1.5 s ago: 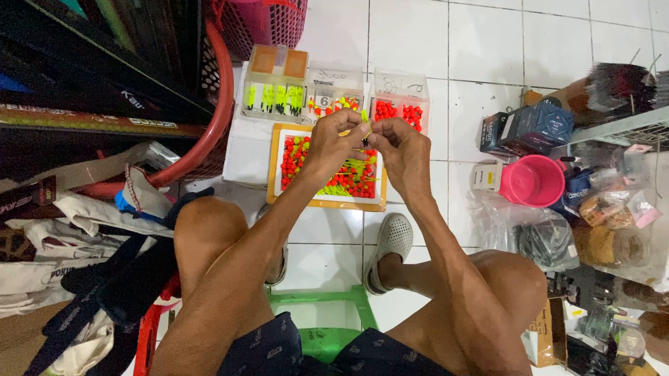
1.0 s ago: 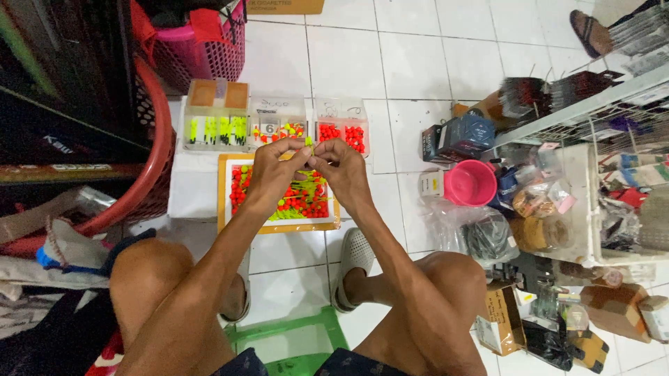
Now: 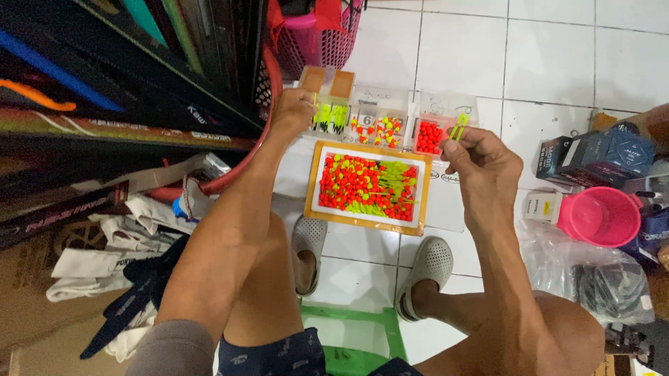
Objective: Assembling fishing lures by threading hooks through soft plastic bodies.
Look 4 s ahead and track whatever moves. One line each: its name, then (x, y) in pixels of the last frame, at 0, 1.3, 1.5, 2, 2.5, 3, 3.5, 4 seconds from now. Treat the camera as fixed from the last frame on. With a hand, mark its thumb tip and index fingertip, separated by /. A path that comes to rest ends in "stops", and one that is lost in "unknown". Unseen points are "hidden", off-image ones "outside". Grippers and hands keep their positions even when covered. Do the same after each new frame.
neon yellow stick float: (457, 125) (404, 131) (356, 82) hidden hidden hidden hidden hidden
neon yellow stick float: (462, 127) (415, 135) (424, 134) (424, 132) (416, 136) (412, 142) (415, 125) (316, 93)
left hand: (316, 109)/(315, 102) (406, 141)/(406, 136) (353, 96)/(355, 91) (311, 105)/(312, 98) (310, 107)/(310, 102) (320, 101)/(324, 92) (416, 134)/(417, 141) (307, 104)/(320, 94)
right hand: (447, 143)/(452, 134) (407, 153)/(407, 145) (414, 151)/(417, 144) (418, 148)/(413, 141) (412, 150)/(408, 143) stops

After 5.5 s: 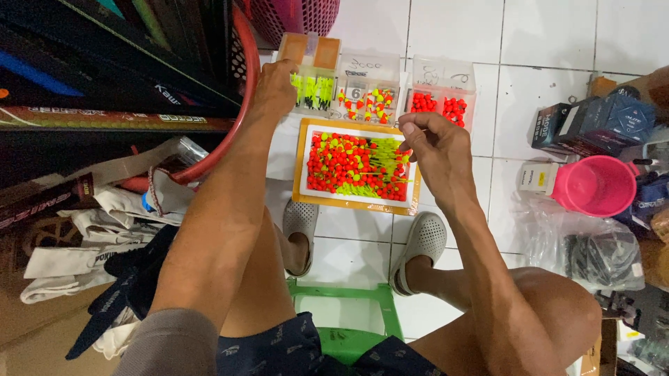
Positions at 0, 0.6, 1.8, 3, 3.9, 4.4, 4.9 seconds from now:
neon yellow stick float: hidden hidden (400, 122) (283, 62) hidden hidden hidden
left hand: (279, 84)/(298, 70) (286, 87)/(299, 71) (390, 123)/(400, 128) (276, 66)/(290, 57) (296, 65)/(299, 58) (363, 178)/(368, 181) (382, 249)/(380, 252)
right hand: (406, 126)/(398, 124) (398, 146)/(391, 139) (395, 132)/(392, 131) (405, 122)/(397, 124) (411, 126)/(405, 123) (407, 185)/(394, 175) (379, 182)/(374, 168)

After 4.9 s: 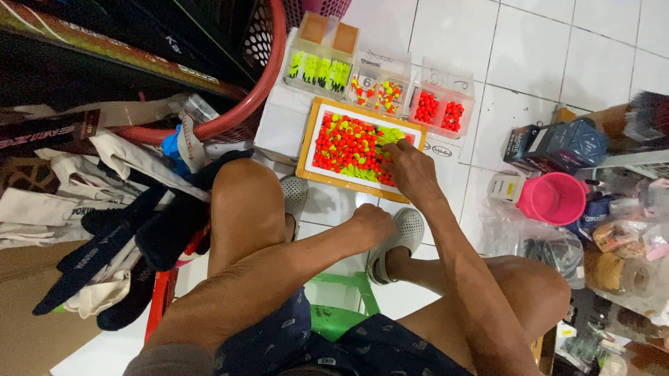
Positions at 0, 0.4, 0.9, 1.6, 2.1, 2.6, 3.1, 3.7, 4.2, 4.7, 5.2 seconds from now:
small red round float: hidden hidden hidden (405, 129) (441, 100) (443, 99) hidden hidden hidden hidden hidden
small red round float: hidden hidden hidden (405, 146) (433, 117) (444, 115) (452, 108) (462, 100) (464, 96) hidden hidden
left hand: (379, 231)/(375, 234) (378, 235)/(377, 234) (385, 233)/(381, 227) (374, 240)/(371, 239) (369, 240)/(369, 240) stops
right hand: (387, 165)/(383, 151) (390, 161)/(385, 152) (395, 155)/(392, 146) (411, 132)/(399, 122) (448, 99)/(435, 98) (449, 98)/(439, 96) (449, 105)/(448, 101) (465, 100)/(458, 90) (459, 105)/(458, 87) (474, 116)/(464, 107) (416, 150)/(409, 142)

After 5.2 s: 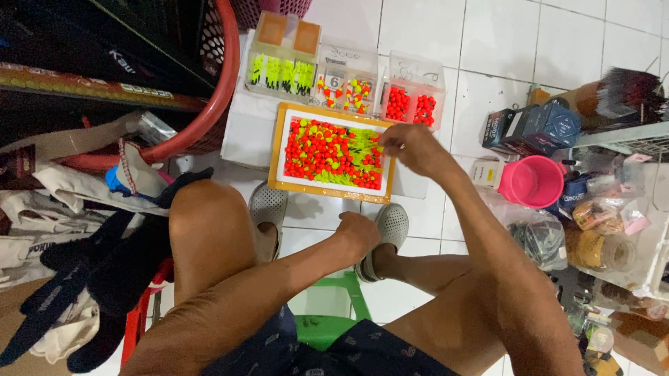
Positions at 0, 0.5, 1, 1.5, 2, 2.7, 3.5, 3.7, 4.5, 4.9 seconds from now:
small red and yellow float: hidden hidden hidden (366, 150) (374, 134) (351, 97) hidden hidden hidden hidden
right hand: (389, 151)/(381, 144) (373, 177)/(365, 168) (379, 163)/(371, 159) (370, 153)/(364, 146) (377, 132)/(371, 133) (357, 96)/(350, 97) (383, 138)/(377, 134) (377, 157)/(370, 154) (374, 158)/(367, 153) (374, 149)/(359, 140)

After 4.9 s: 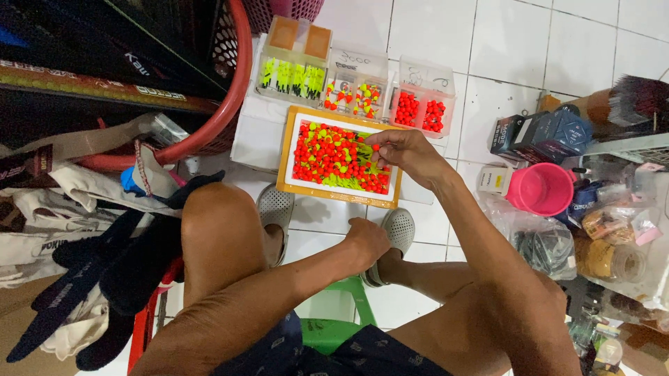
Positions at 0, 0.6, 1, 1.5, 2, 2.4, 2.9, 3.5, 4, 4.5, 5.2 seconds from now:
small red round float: (376, 147) (440, 102) (428, 105) (423, 103) hidden hidden hidden hidden hidden hidden hidden
small red round float: hidden hidden hidden hidden hidden hidden hidden hidden (387, 152) (419, 119) (432, 112)
right hand: (383, 153)/(368, 144) (438, 106)/(438, 98) (426, 111)/(423, 102) (423, 112)/(421, 104) (426, 114)/(425, 104) (398, 165)/(389, 160) (392, 165)/(381, 162) (388, 168)/(381, 160) (392, 155)/(383, 151) (416, 122)/(414, 116) (434, 111)/(432, 104)

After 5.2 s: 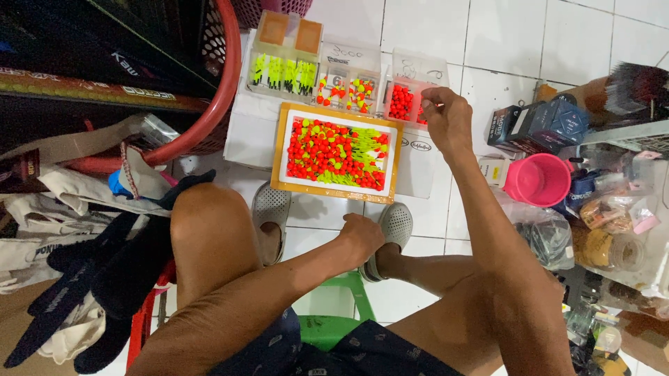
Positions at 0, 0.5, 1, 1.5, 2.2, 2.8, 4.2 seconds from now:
small red round float: hidden hidden hidden hidden (390, 126) (441, 102) hidden
right hand: (427, 103)/(425, 96) (369, 161)/(359, 154) (359, 170)/(352, 158) (369, 150)/(364, 143) (393, 114)/(386, 105) (449, 100)/(445, 93) (383, 176)/(372, 169)

